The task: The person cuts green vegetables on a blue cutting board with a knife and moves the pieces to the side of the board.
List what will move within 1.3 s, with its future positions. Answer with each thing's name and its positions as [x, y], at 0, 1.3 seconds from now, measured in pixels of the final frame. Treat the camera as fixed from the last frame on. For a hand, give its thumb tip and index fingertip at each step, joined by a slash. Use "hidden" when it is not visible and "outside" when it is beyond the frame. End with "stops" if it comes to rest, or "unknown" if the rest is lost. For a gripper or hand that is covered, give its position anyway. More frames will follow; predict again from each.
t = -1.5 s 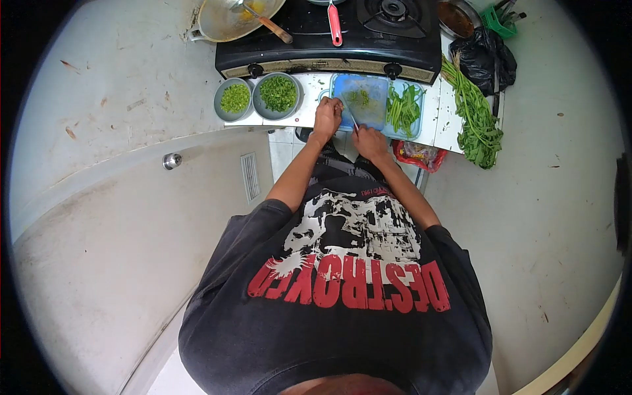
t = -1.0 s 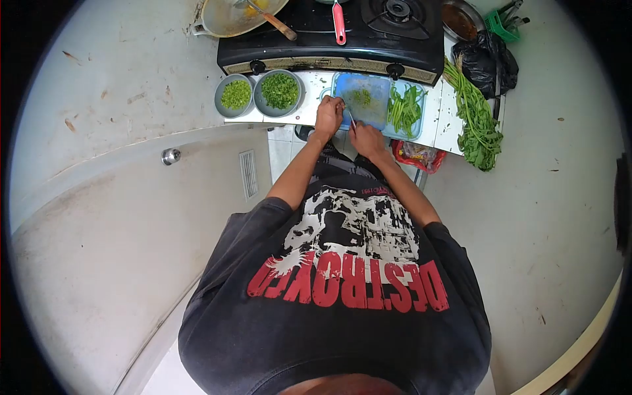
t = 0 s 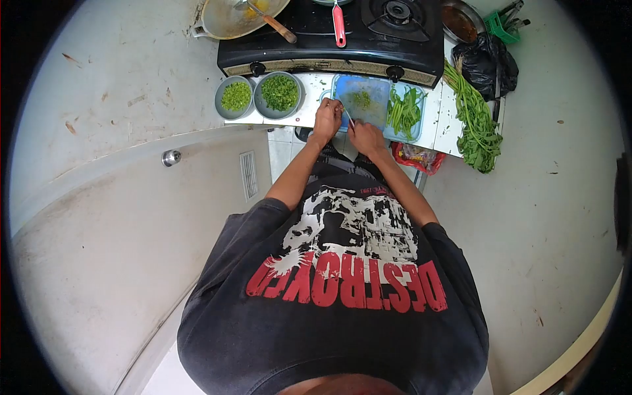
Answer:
red-handled kitchen knife: [350, 118] [385, 122]
left hand: [338, 110]/[340, 106] [360, 116]/[377, 104]
right hand: [350, 128]/[358, 129] [386, 132]/[395, 131]

